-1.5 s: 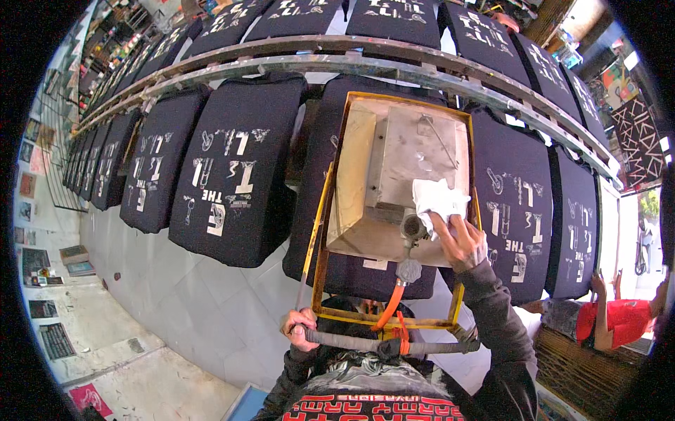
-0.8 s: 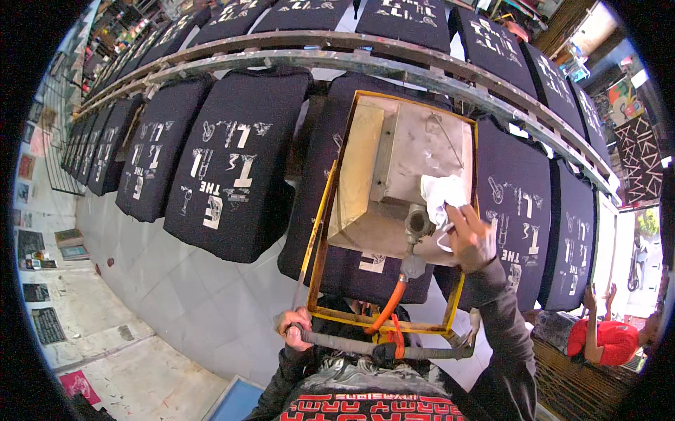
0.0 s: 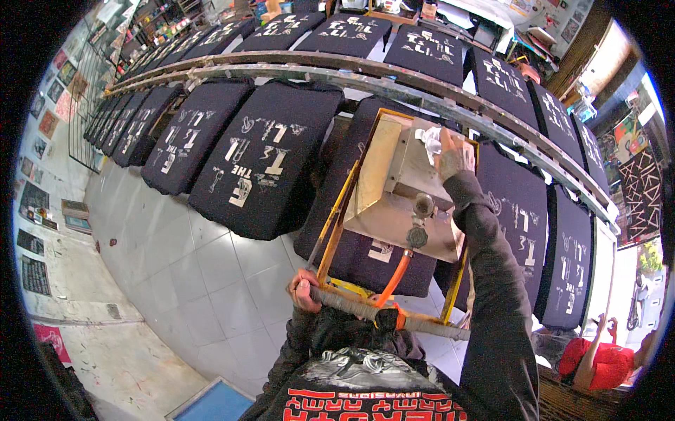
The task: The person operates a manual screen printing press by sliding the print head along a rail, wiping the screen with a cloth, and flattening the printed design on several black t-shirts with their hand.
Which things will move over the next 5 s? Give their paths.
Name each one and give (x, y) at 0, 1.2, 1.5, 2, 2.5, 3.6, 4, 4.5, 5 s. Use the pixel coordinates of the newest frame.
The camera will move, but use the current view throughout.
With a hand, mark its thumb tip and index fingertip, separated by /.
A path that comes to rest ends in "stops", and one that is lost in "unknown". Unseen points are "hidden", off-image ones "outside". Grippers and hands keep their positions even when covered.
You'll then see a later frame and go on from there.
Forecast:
metal dryer unit with yellow frame and handle: (406, 195) (420, 192) (418, 192) (418, 192) (422, 191) (409, 200) (400, 211) (381, 218) (357, 208)
white cloth: (429, 140) (441, 155) stops
left hand: (306, 279)/(313, 283) (296, 288)/(308, 287) (294, 289)/(306, 289) (293, 289)/(306, 288) (294, 287)/(308, 286) (316, 272)/(329, 265) (294, 263)/(310, 260) (268, 281)/(276, 278) (251, 304)/(253, 300)
right hand: (437, 153)/(443, 134) (460, 324)/(456, 325) (457, 329)/(456, 333) (459, 325)/(454, 331) (462, 322)/(456, 329) (470, 290)/(481, 276) (454, 308)/(468, 293) (432, 324)/(449, 308) (422, 311)/(440, 290)

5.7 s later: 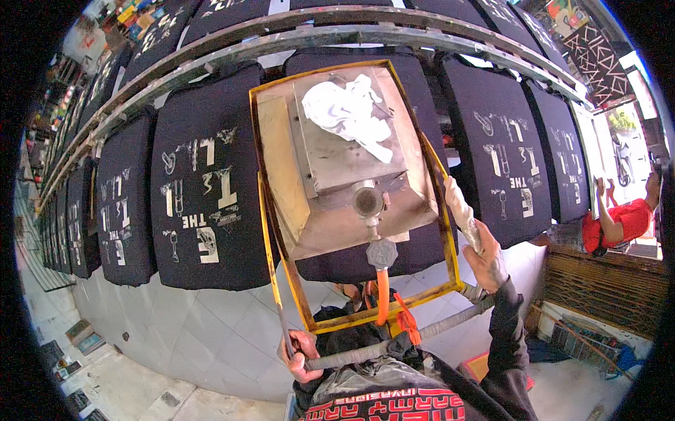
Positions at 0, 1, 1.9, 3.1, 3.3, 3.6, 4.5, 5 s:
metal dryer unit with yellow frame and handle: (350, 179) (347, 147) (347, 147) (346, 147) (347, 146) (347, 146) (349, 151) (350, 161)
left hand: (300, 356)/(300, 337) (300, 329)/(308, 307) (282, 326)/(300, 296) (279, 330)/(302, 300) (280, 329)/(299, 304) (281, 329)/(302, 303) (275, 328)/(297, 298) (280, 311)/(300, 290)
right hand: (469, 250)/(474, 221) (468, 206)/(470, 180) (459, 205)/(464, 177) (459, 204)/(463, 178) (459, 204)/(464, 177) (459, 204)/(465, 176) (458, 202)/(463, 175) (452, 197)/(457, 169)

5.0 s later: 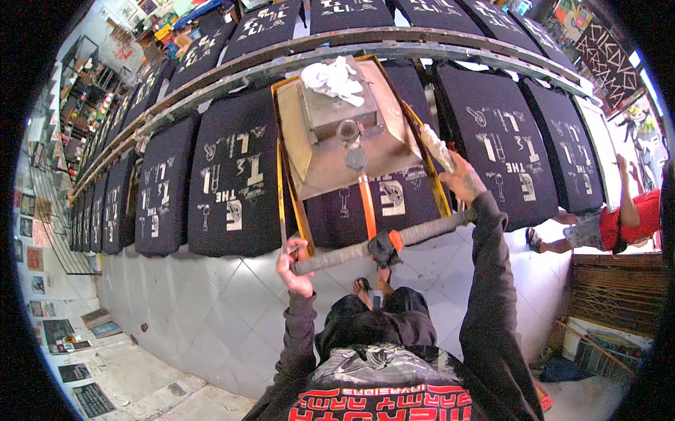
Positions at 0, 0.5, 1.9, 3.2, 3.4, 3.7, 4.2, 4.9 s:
metal dryer unit with yellow frame and handle: (346, 139) (351, 157) (396, 203) (343, 204) (346, 204) (351, 202) stops
left hand: (281, 255)/(302, 244) (294, 262)/(306, 252) (290, 300)/(307, 288) (208, 220)/(233, 230) (207, 213)/(233, 227) (204, 212)/(233, 225) (205, 210)/(236, 222) (204, 209)/(237, 221)
right hand: (442, 176)/(446, 152) (454, 193)/(455, 169) (471, 304)/(485, 279) (350, 341)/(380, 330) (348, 340)/(377, 331) (353, 339)/(381, 330) (353, 335)/(381, 327) (350, 334)/(380, 328)

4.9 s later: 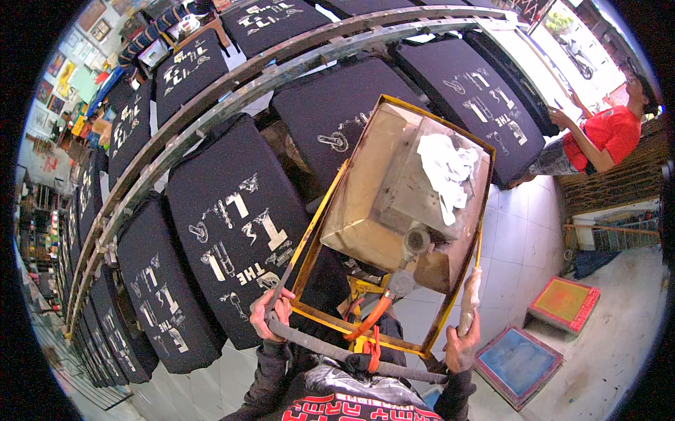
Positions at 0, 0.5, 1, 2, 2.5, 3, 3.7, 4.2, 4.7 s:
metal dryer unit with yellow frame and handle: (404, 216) (403, 215) (403, 214) (403, 214) (402, 214) (403, 214) (402, 214) (400, 222) (401, 244)
left hand: (253, 308)/(290, 297) (252, 309)/(288, 298) (251, 308)/(288, 298) (252, 306)/(287, 296) (251, 306)/(288, 296) (252, 307)/(288, 295) (252, 305)/(287, 294) (263, 304)/(287, 290) (288, 342)/(297, 322)
right hand: (453, 331)/(471, 311) (452, 332)/(472, 312) (450, 330)/(469, 311) (453, 327)/(470, 308) (452, 327)/(471, 308) (452, 327)/(471, 307) (451, 325)/(470, 306) (449, 318)/(466, 300) (457, 321)/(470, 300)

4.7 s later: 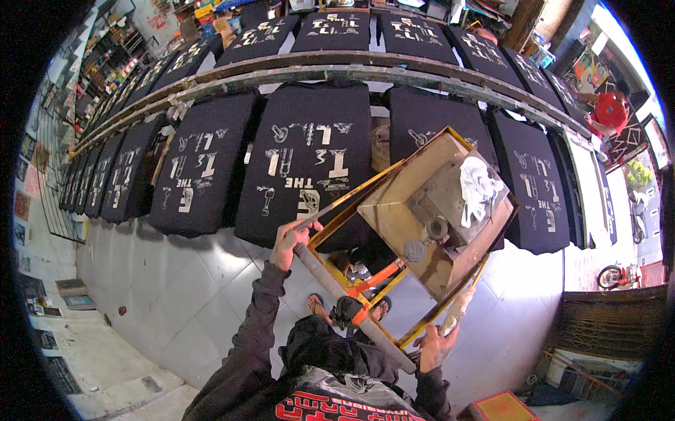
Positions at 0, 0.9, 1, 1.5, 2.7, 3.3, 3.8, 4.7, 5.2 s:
metal dryer unit with yellow frame and handle: (430, 219) (332, 214) (325, 209) (317, 189) (324, 160) (317, 150) (294, 169) (274, 179) (272, 192)
left hand: (302, 233)/(317, 229) (224, 305)/(236, 291) (221, 308)/(232, 293) (226, 308)/(227, 283) (228, 285)/(243, 262) (203, 254)/(222, 235) (189, 252)/(206, 238) (176, 259)/(191, 247) (177, 266)/(192, 254)
right hand: (431, 327)/(450, 316) (388, 321)/(407, 301) (385, 314)/(404, 294) (391, 284)/(405, 259) (404, 227)/(410, 204) (379, 217)/(394, 194) (448, 225)/(464, 207) (444, 215)/(456, 192) (412, 197)/(418, 171)

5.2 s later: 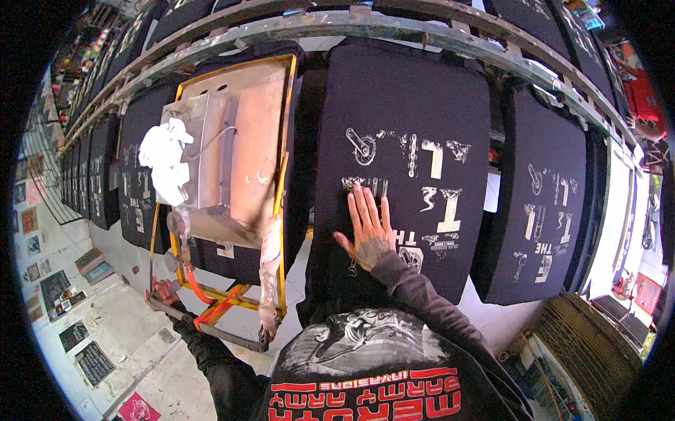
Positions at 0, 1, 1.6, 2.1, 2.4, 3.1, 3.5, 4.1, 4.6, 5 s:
metal dryer unit with yellow frame and handle: (216, 184) (206, 195) (203, 189) (221, 176) (222, 178) (227, 173) (228, 172) stops
right hand: (339, 233)/(355, 195) (362, 240)/(372, 199) (409, 202)/(431, 171) (354, 279)/(358, 246) (351, 276)/(354, 245) (355, 302)/(352, 280) (361, 300)/(356, 281) (366, 300)/(358, 283) (348, 313)/(348, 303) (282, 285)/(287, 278)

